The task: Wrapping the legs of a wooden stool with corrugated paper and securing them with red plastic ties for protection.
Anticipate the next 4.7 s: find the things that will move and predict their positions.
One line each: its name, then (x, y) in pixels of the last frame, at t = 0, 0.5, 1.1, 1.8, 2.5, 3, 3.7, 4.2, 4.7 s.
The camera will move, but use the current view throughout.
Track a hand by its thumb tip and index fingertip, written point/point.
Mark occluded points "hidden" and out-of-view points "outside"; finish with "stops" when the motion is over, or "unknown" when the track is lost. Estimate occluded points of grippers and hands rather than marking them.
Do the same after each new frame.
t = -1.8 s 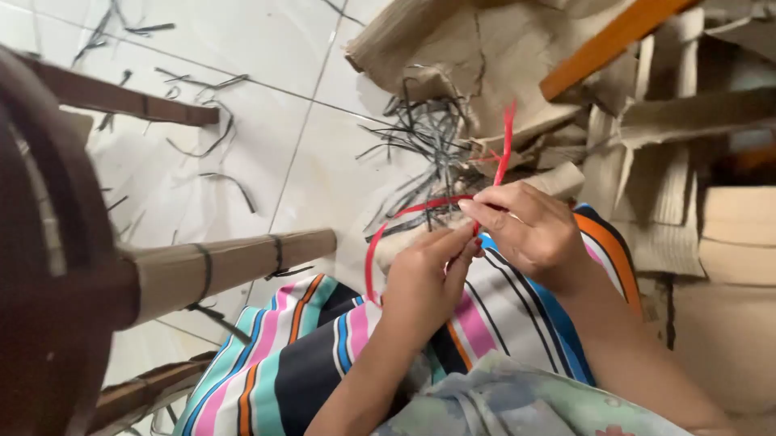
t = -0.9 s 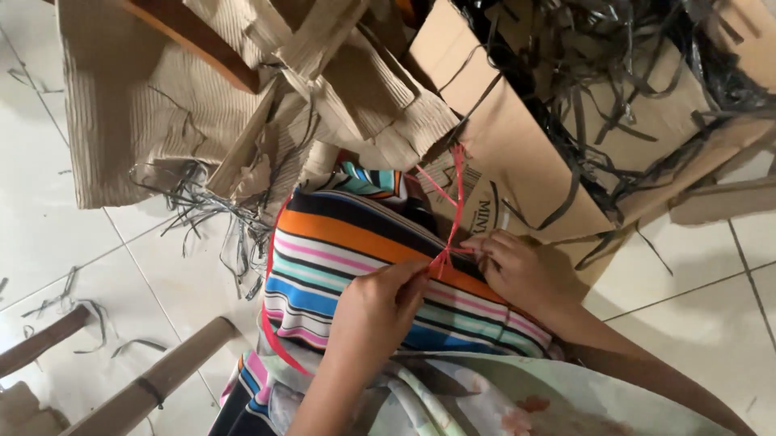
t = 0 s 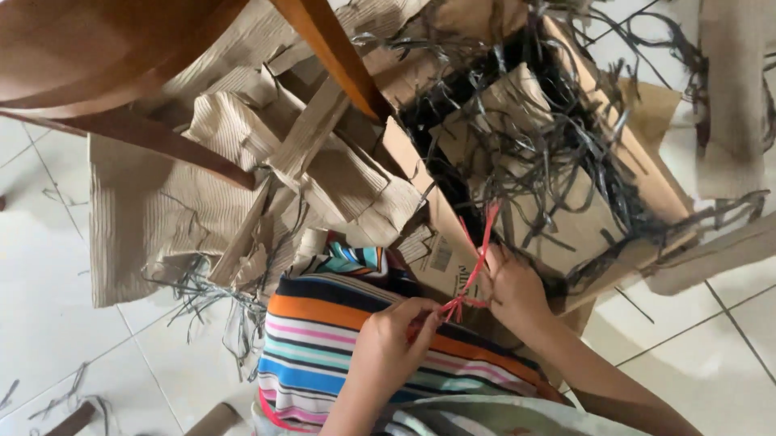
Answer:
red plastic tie: (434, 315) (425, 341) outside outside outside outside outside outside outside
open cardboard box of black ties: (533, 170) (568, 160) (570, 113) stops
left hand: (436, 317)/(439, 310) (425, 346)/(430, 340) outside outside outside outside outside outside outside
right hand: (488, 281)/(483, 251) (481, 303)/(477, 291) outside outside outside outside outside (773, 391)/outside (609, 225)/(650, 201)

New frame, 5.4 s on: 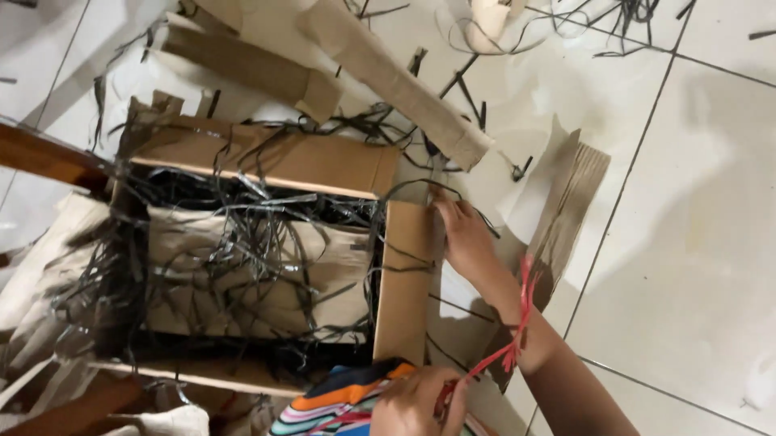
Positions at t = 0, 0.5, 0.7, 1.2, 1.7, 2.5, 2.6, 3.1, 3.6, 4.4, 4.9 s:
red plastic tie: (466, 378) (453, 391) (447, 389) (437, 399) (429, 390) outside outside outside outside outside outside
black-handled scissors: (434, 163) (434, 163) (458, 197) (481, 203) (482, 271) outside outside outside outside outside outside
black plastic tie scrap: (436, 184) (436, 184) (436, 184) (458, 175) (468, 239) outside outside outside outside (177, 384) hidden
rolled brown paper sleeve: (394, 85) (394, 85) (394, 85) (394, 85) (390, 126) (143, 166) stops
left hand: (462, 377)/(457, 381) (451, 390)/(448, 398) (443, 391)/(440, 392) (434, 397)/(431, 400) (427, 393)/(423, 390) outside outside outside outside outside outside
right hand: (459, 237)/(436, 209) (463, 219)/(439, 188) (474, 228)/(452, 210) (479, 213)/(489, 200) (498, 311)/(493, 307) outside outside outside outside (149, 382)/(160, 372) outside

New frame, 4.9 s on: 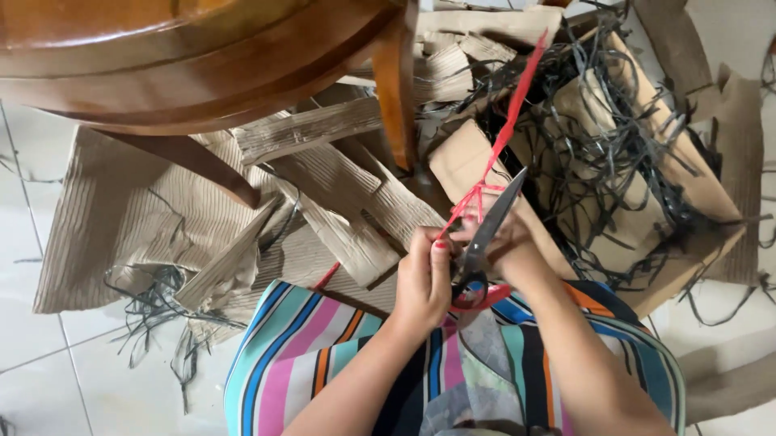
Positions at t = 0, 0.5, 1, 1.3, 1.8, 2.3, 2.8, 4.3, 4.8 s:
red plastic tie: (473, 302) (463, 290) (459, 295) (491, 316) (460, 306) (456, 303) (415, 302) (424, 271) (432, 264)
black-handled scissors: (478, 245) (445, 229) (463, 231) (480, 243) (541, 190) (536, 185) (485, 211) (458, 232) (469, 222)
left hand: (434, 242)/(450, 248) (408, 231)/(424, 236) (435, 237)/(451, 244) (458, 233)/(467, 244) (452, 248)/(456, 233) (446, 258)/(445, 256) (383, 213)/(384, 206) (435, 197)/(439, 203) (432, 182)/(443, 196)
right hand: (473, 222)/(467, 204) (495, 235)/(494, 227) (449, 273)/(473, 261) (474, 277)/(477, 256) (509, 228)/(523, 213) (514, 218)/(525, 213) (484, 245)/(490, 226) (464, 281)/(454, 264) (469, 249)/(474, 264)

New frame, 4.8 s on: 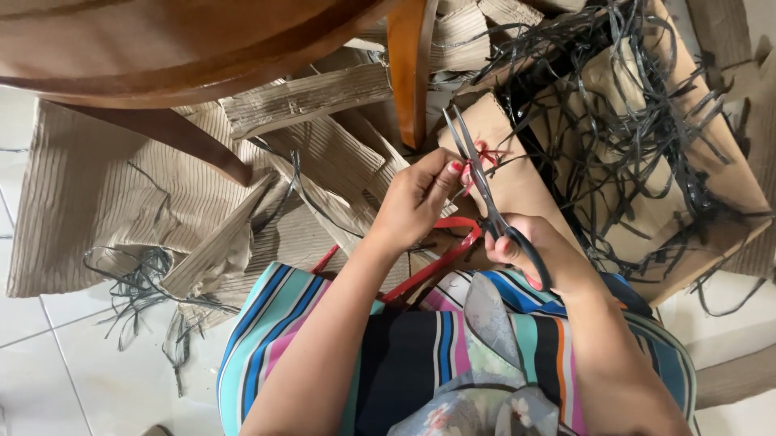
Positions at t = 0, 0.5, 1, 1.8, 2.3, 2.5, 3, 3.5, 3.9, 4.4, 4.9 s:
red plastic tie: (451, 254) (448, 255) (453, 253) (450, 256) (394, 232) (370, 180) (441, 196) (433, 202) (379, 156) (418, 177) (420, 180)
black-handled scissors: (491, 208) (486, 203) (541, 172) (513, 160) (577, 135) (577, 134) (509, 155) (547, 151) (478, 211) (456, 223) (453, 219)
open cardboard box of black ties: (612, 145) (612, 145) (702, 147) (694, 139) stops
left hand: (455, 164)/(466, 179) (435, 205)/(443, 206) (443, 205)/(460, 185) (459, 203)/(458, 142) (389, 205)/(400, 205) (365, 188)/(381, 185) (435, 206)/(435, 176) (421, 214)/(430, 209) (374, 162)/(387, 160) (411, 185)/(389, 123) (417, 185)/(381, 113)
right hand: (492, 240)/(492, 253) (472, 240)/(493, 236) (539, 219)/(553, 197) (476, 201)/(491, 188) (567, 152)/(582, 143) (552, 152)/(570, 143) (460, 191)/(475, 188) (498, 165)/(513, 162) (472, 231)/(482, 242) (464, 258)/(460, 265) (463, 237)/(462, 268)

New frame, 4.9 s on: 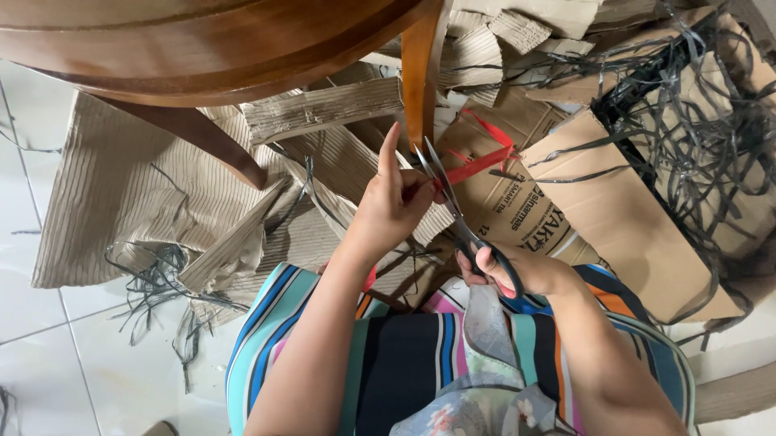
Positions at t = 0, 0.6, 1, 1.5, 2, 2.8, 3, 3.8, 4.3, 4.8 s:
red plastic tie: (432, 185) (440, 188) (461, 204) (425, 221) (397, 169) (468, 197) (457, 175) (433, 162) (457, 176) (447, 169)
red plastic tie: hidden (497, 177) (482, 186) stops
black-handled scissors: (462, 225) (468, 227) (519, 172) (531, 162) (560, 157) (554, 163) (542, 158) (479, 229) (478, 223) (470, 221)
left hand: (429, 190)/(397, 122) (432, 184)/(406, 122) (449, 207)/(437, 139) (418, 230)/(427, 230) (390, 184)/(406, 172) (432, 214)/(440, 220) (413, 197)/(423, 198) (430, 165)/(430, 167) (454, 178)/(454, 177) (445, 166)/(453, 169)
right hand: (471, 242)/(470, 274) (472, 241)/(476, 266) (481, 208)/(489, 213) (525, 172)/(540, 175) (528, 172)/(547, 164) (518, 177)/(524, 179) (499, 175)/(512, 174) (481, 279)/(479, 275) (472, 264)/(469, 266) (467, 245)/(477, 273)

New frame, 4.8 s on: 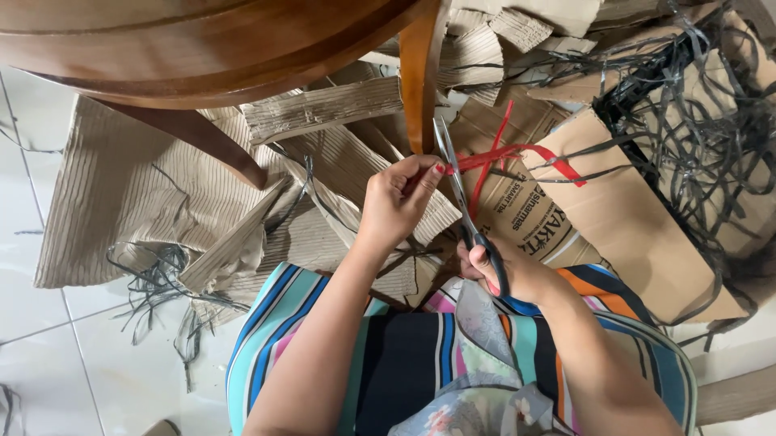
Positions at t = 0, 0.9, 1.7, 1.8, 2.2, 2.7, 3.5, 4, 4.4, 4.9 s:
red plastic tie: (443, 168) (444, 172) (470, 196) (442, 176) (396, 154) (420, 165) (452, 204) (510, 173) (503, 181) (498, 192)
red plastic tie: hidden (496, 152) (467, 174) stops
black-handled scissors: (468, 220) (473, 216) (530, 175) (557, 163) (565, 157) (513, 198) (466, 176) stops
corrugated paper strip: (430, 216) (430, 216) (430, 216) (430, 216) (430, 216) (430, 216) (402, 204) (444, 197) (457, 171) (453, 173)
left hand: (440, 165)/(448, 168) (446, 168)/(452, 168) (461, 199)/(465, 190) (438, 182)/(438, 179) (394, 161)/(405, 151) (412, 179)/(419, 166) (430, 263)/(413, 246) (432, 210)/(442, 177) (430, 198)/(418, 201) (408, 207)/(406, 196)
right hand: (464, 244)/(474, 273) (490, 234)/(467, 262) (485, 191)/(491, 186) (524, 173)/(527, 173) (525, 170)/(545, 174) (516, 212)/(529, 214) (440, 214)/(458, 204) (493, 176)/(517, 203) (455, 208)/(479, 159) (446, 192)/(468, 194)

